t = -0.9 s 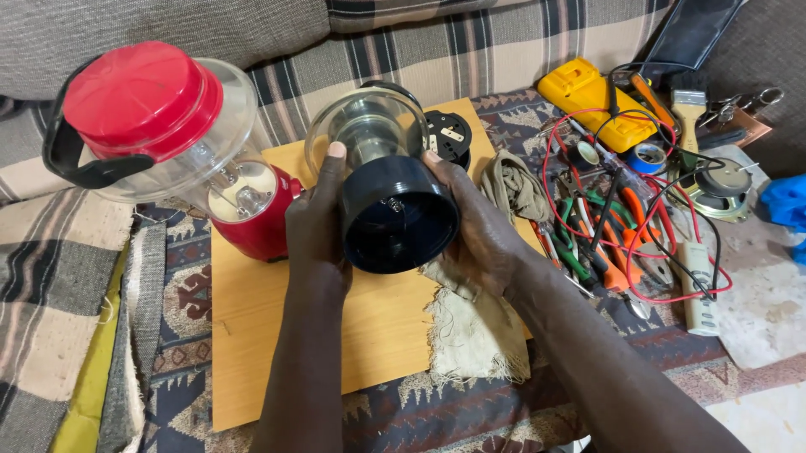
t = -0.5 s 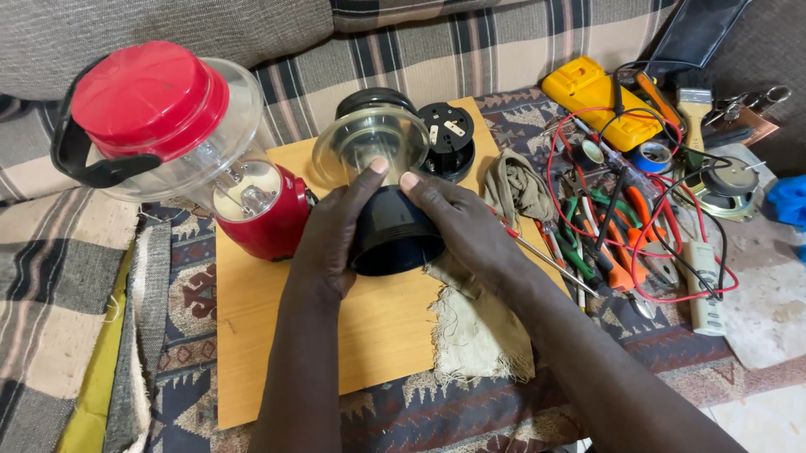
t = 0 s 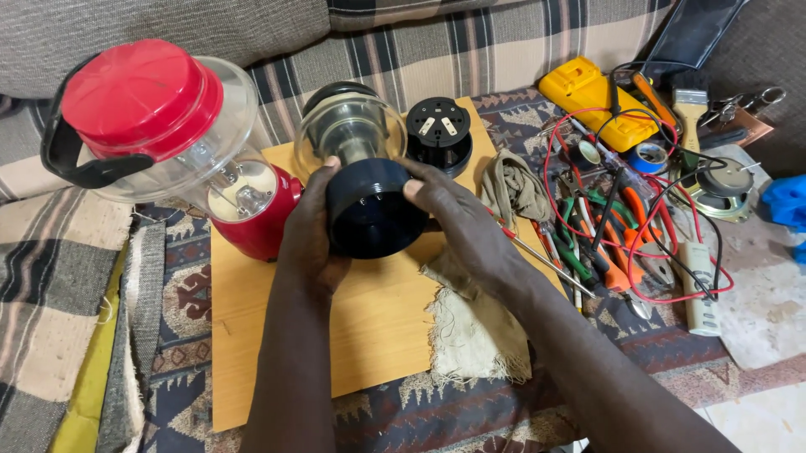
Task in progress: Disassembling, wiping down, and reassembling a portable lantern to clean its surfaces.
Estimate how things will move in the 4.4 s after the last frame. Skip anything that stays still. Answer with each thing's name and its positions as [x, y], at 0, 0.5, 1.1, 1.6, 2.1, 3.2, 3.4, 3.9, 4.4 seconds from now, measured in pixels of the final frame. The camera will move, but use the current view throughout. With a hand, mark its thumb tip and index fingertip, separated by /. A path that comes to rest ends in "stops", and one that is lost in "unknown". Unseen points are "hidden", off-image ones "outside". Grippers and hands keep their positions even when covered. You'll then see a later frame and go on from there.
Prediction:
small black lantern: [363, 170] [379, 170] [364, 171] [355, 200] [366, 234] [364, 265] [345, 252] [343, 251] [358, 224]
frayed off-white cloth: [475, 325] [475, 325] [475, 325] [475, 325] [475, 325] [475, 325] [477, 307] [469, 163] [399, 137]
left hand: [343, 151]/[362, 164] [355, 147]/[376, 161] [367, 188]/[359, 160] [394, 190]/[362, 160] [409, 244]/[393, 187] [400, 289]/[413, 210] [381, 265]/[385, 201] [380, 258]/[385, 197] [407, 208]/[394, 184]
right hand: [412, 191]/[400, 163] [407, 196]/[416, 166] [396, 266]/[401, 179] [431, 197]/[416, 167] [450, 143]/[446, 134] [469, 145]/[454, 159] [466, 210]/[462, 214] [495, 160]/[479, 156] [400, 195]/[394, 171]

